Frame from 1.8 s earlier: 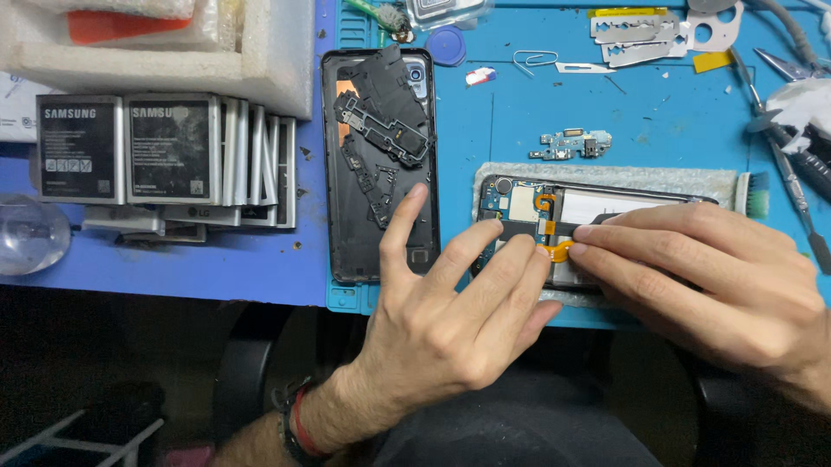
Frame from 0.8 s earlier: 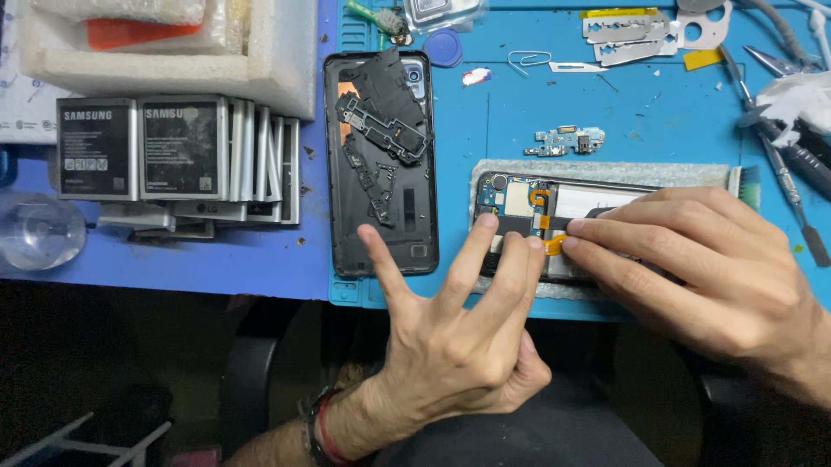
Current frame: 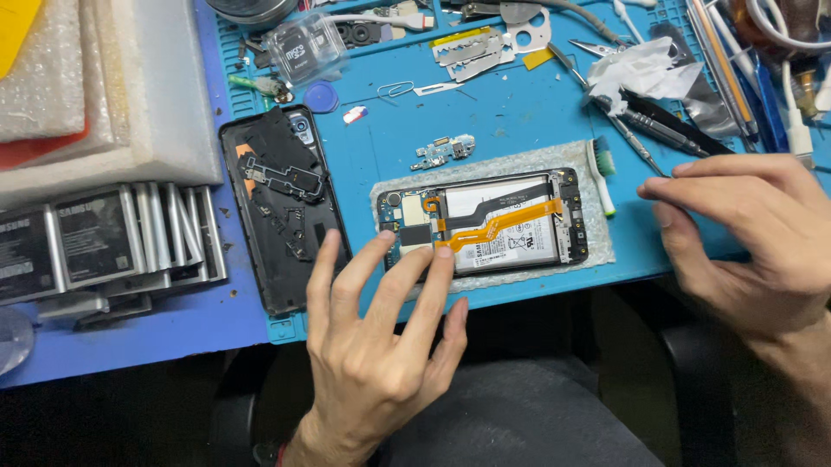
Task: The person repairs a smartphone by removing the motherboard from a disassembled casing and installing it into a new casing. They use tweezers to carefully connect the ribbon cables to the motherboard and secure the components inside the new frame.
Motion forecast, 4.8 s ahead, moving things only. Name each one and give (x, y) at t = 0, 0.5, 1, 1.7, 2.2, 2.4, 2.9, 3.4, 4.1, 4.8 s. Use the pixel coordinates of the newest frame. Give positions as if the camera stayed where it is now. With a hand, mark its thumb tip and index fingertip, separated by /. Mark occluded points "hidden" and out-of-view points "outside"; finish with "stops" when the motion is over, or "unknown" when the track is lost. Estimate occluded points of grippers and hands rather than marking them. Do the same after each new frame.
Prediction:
small blue circuit board: (444, 152) (436, 147) (557, 105) (622, 221) (612, 226) (629, 219) (588, 212) (586, 189) (572, 191) (567, 190)
orange ribbon cable: (501, 223) (501, 223) (501, 223) (501, 223) hidden hidden hidden (541, 225) stops
left hand: (457, 292)/(447, 256) (459, 321)/(460, 297) (451, 268)/(458, 228) (584, 226)/(582, 189) (555, 198)/(561, 202) (542, 193)/(552, 199) (543, 200)/(544, 193) (526, 207)/(532, 198) (516, 205)/(526, 192) (514, 206)/(524, 192)
right hand: (657, 194)/(653, 187) (457, 160)/(461, 122) (574, 109)/(585, 79) (614, 274)/(611, 226) (682, 263)/(619, 240) (686, 280)/(631, 240) (669, 249)/(614, 213) (638, 234)/(607, 205) (620, 238)/(584, 214) (617, 240)/(576, 217)

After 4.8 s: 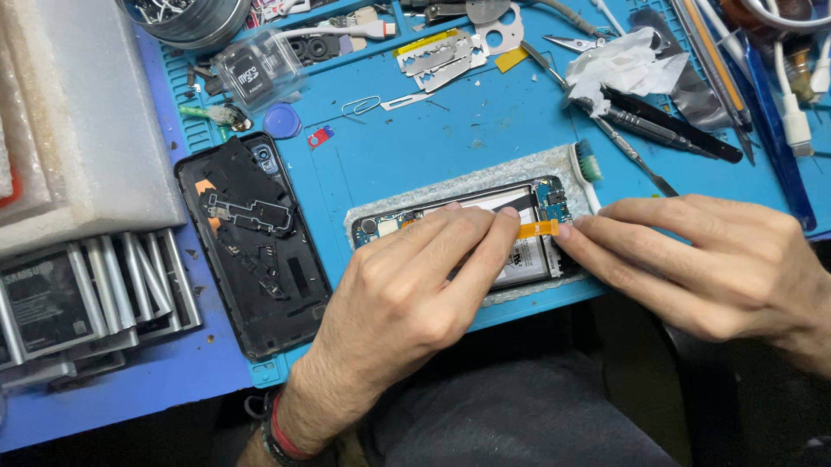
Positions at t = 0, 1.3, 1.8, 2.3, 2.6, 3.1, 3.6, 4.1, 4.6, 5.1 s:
orange ribbon cable: (532, 230) (535, 229) (539, 222) (533, 221) (532, 220) (494, 235) stops
left hand: (498, 235)/(507, 219) (503, 236)/(511, 217) (510, 233)/(519, 217) (518, 244)/(524, 227) (523, 244)/(532, 226) (542, 243)/(539, 238) (544, 245)/(544, 234) (546, 244)/(538, 237) (552, 246)/(536, 239) (552, 238)/(523, 255)
right hand: (611, 260)/(566, 235) (600, 274)/(556, 232) (593, 298)/(561, 234) (583, 280)/(572, 236) stops

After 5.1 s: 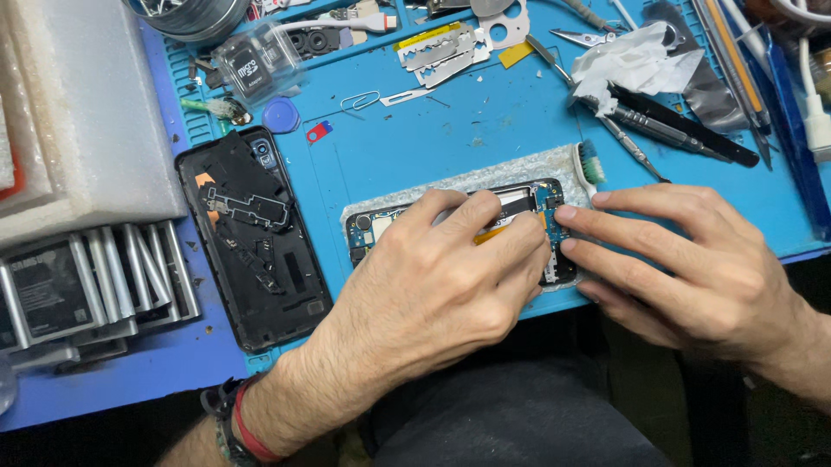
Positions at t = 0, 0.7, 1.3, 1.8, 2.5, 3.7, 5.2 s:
left hand: (545, 242)/(516, 258) (543, 249)/(517, 272) (540, 249)/(511, 265) (536, 247)/(512, 262) (533, 249)/(506, 258) (528, 251)/(507, 277) (515, 255)/(506, 265)
right hand: (582, 282)/(569, 245) (588, 278)/(571, 243) (583, 280)/(569, 244) (583, 280)/(568, 244) (583, 278)/(570, 245) (588, 279)/(571, 244) (577, 269)/(552, 237)

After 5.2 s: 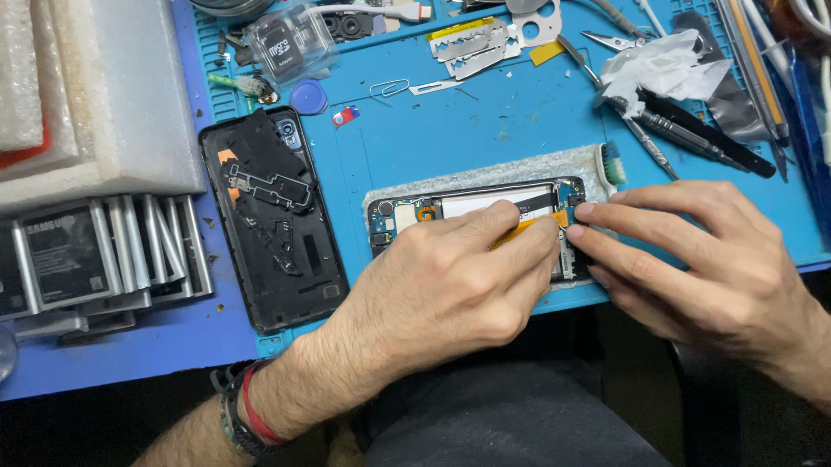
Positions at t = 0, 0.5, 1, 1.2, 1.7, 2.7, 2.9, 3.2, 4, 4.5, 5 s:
left hand: (543, 245)/(532, 256) (545, 240)/(523, 259) (541, 240)/(526, 256) (544, 241)/(525, 259) (539, 240)/(522, 261) (566, 237)/(539, 252) (563, 235)/(536, 256) (558, 245)/(543, 240) (560, 240)/(541, 242) (559, 242)/(548, 238) (568, 239)/(539, 247)

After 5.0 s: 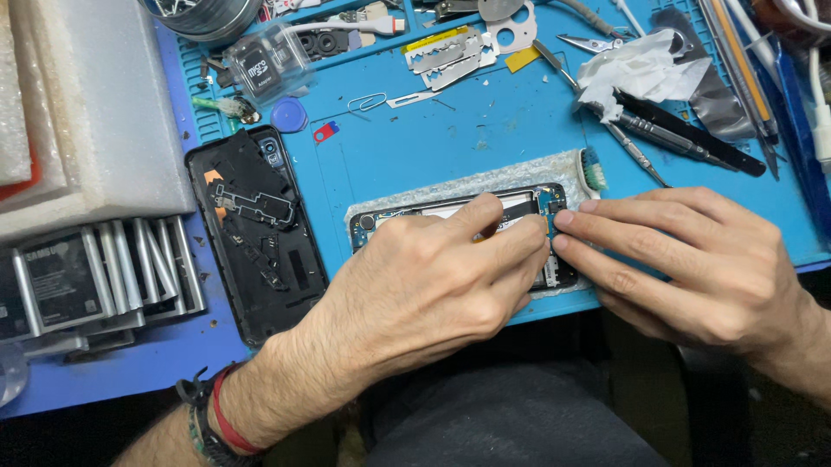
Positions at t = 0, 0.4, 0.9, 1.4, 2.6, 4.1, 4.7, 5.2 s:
black curved tweezers: (692, 134) (692, 134) (692, 134) (692, 134) (692, 134) (829, 40) (639, 270) (619, 268)
orange ribbon cable: (480, 237) (489, 236) (500, 234) (505, 234) (505, 239) (485, 240) stops
left hand: (542, 250)/(515, 258) (530, 244)/(509, 257) (534, 250)/(518, 251) (534, 250)/(526, 240) (527, 263)/(527, 256) (537, 314)/(537, 262) (543, 303)/(544, 253) (549, 303)/(550, 252)
right hand: (587, 276)/(557, 241) (584, 275)/(555, 243) (585, 278)/(555, 243) (590, 281)/(559, 244) (591, 284)/(567, 249) (809, 73)/(792, 83) (626, 265)/(630, 246) (607, 259)/(616, 249)

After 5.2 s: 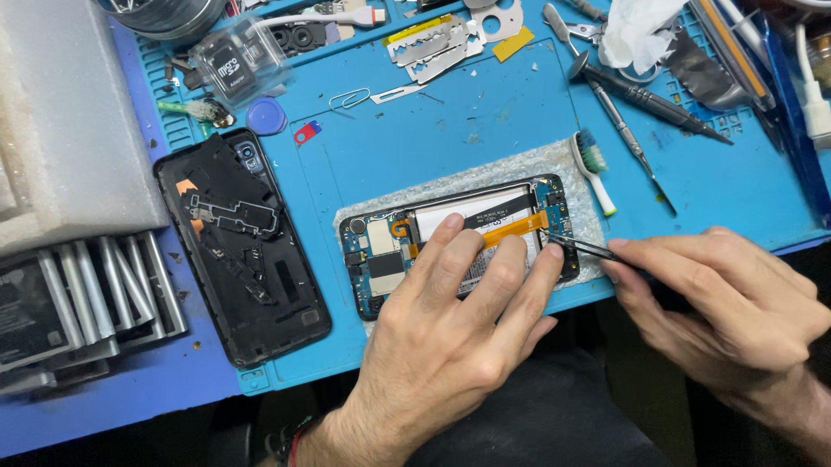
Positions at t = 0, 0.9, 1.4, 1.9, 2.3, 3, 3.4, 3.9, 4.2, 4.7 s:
black curved tweezers: (623, 261) (618, 258) (614, 259) (612, 256) (611, 258) (667, 288) (624, 288) (614, 284) (616, 285) (600, 294)
left hand: (555, 301)/(554, 248) (551, 299)/(551, 252) (551, 299)/(550, 252) (551, 298)/(551, 253) (542, 300)/(548, 252) (535, 315)/(528, 245) (537, 313)/(527, 240) stops
right hand: (609, 251)/(618, 241) (611, 253)/(618, 240) (607, 252)/(614, 241) (610, 252)/(616, 239) (612, 252)/(615, 241) (640, 262)/(594, 244) (598, 288)/(551, 245) (587, 274)/(554, 240) (588, 272)/(554, 242) (582, 277)/(553, 244)

